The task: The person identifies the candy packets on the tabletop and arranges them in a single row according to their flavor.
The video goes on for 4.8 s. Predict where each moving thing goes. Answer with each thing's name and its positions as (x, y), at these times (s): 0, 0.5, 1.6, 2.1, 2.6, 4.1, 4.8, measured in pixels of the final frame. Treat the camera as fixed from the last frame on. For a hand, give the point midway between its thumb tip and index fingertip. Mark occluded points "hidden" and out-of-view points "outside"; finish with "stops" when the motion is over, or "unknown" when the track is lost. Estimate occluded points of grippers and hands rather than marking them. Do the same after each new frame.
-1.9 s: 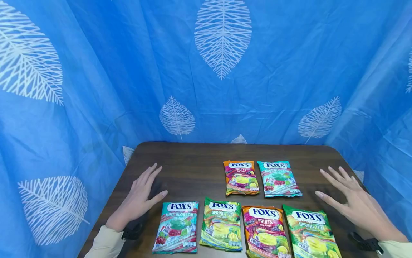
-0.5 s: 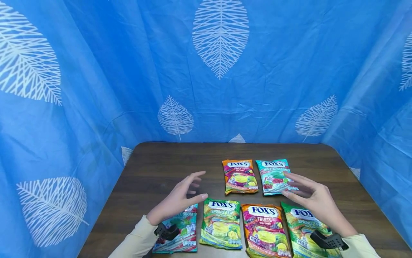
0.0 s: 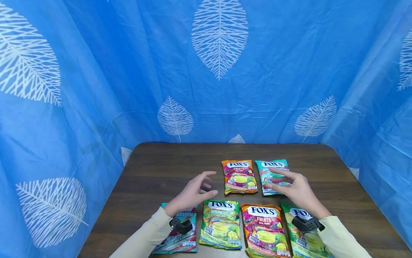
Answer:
orange Fox's Fruits candy packet: (239, 176) (239, 176) (239, 176) (239, 176) (238, 177) (208, 170) (185, 164)
left hand: (218, 183) (225, 179) (231, 175) (232, 175) (231, 176) (200, 168) (176, 161)
right hand: (271, 177) (261, 174) (249, 174) (248, 176) (247, 177) (219, 171) (196, 164)

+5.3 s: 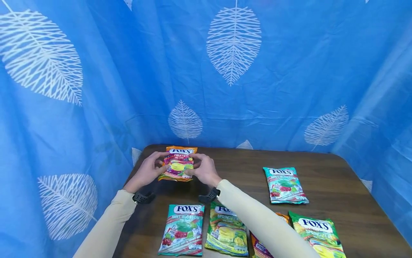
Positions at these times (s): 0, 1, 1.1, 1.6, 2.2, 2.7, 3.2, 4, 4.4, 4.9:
orange Fox's Fruits candy packet: (178, 163) (164, 164) (164, 164) (162, 164) (162, 163) (162, 164) (162, 165) (157, 165) stops
left hand: (170, 160) (156, 162) (156, 161) (153, 162) (153, 162) (153, 163) (157, 160) (176, 160) (182, 165) (194, 176)
right hand: (187, 163) (173, 165) (172, 165) (170, 166) (170, 166) (171, 165) (172, 166) (176, 173) (187, 175) (202, 178)

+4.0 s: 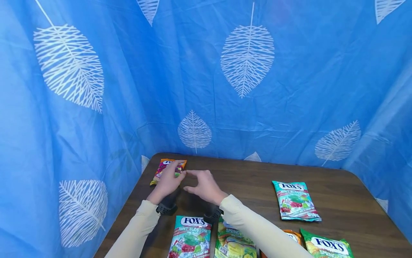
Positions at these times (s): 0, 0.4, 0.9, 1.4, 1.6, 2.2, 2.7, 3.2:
left hand: (186, 167) (193, 172) (205, 184) (216, 194) (222, 201) (236, 222) (249, 235) (261, 248)
right hand: (186, 180) (198, 183) (213, 186) (228, 190) (235, 192) (258, 199) (281, 212) (294, 228)

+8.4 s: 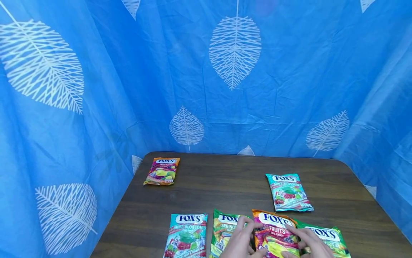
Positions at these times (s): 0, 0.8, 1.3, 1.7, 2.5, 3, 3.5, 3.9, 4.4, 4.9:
orange Fox's Fruits candy packet: (276, 235) (261, 228) (253, 225) (244, 217) (228, 196) (218, 185) (210, 180) (202, 175) (195, 173) (192, 170)
left hand: (269, 240) (254, 226) (246, 220) (236, 211) (217, 190) (208, 181) (200, 176) (194, 173) (187, 170) (185, 167)
right hand: (287, 241) (271, 228) (263, 223) (254, 214) (238, 192) (228, 182) (219, 176) (211, 172) (203, 171) (200, 168)

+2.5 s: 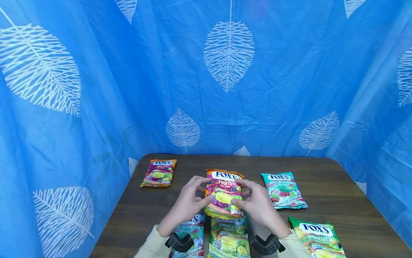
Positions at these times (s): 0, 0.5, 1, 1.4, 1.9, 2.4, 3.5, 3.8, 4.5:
orange Fox's Fruits candy packet: (225, 194) (215, 185) (207, 180) (200, 175) (192, 174) (190, 171) stops
left hand: (215, 189) (205, 181) (197, 177) (191, 173) (184, 172) (182, 168) (180, 170) (180, 170) (184, 174)
right hand: (234, 191) (225, 181) (215, 176) (208, 173) (200, 172) (197, 169) (196, 171) stops

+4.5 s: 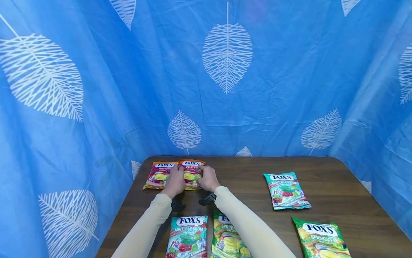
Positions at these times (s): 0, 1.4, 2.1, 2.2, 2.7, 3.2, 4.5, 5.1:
left hand: (186, 177) (215, 186) (234, 198) (237, 201) (251, 215) (265, 223) (279, 198) (277, 192)
right hand: (197, 174) (221, 186) (245, 201) (249, 203) (268, 209) (292, 207) (306, 186) (302, 185)

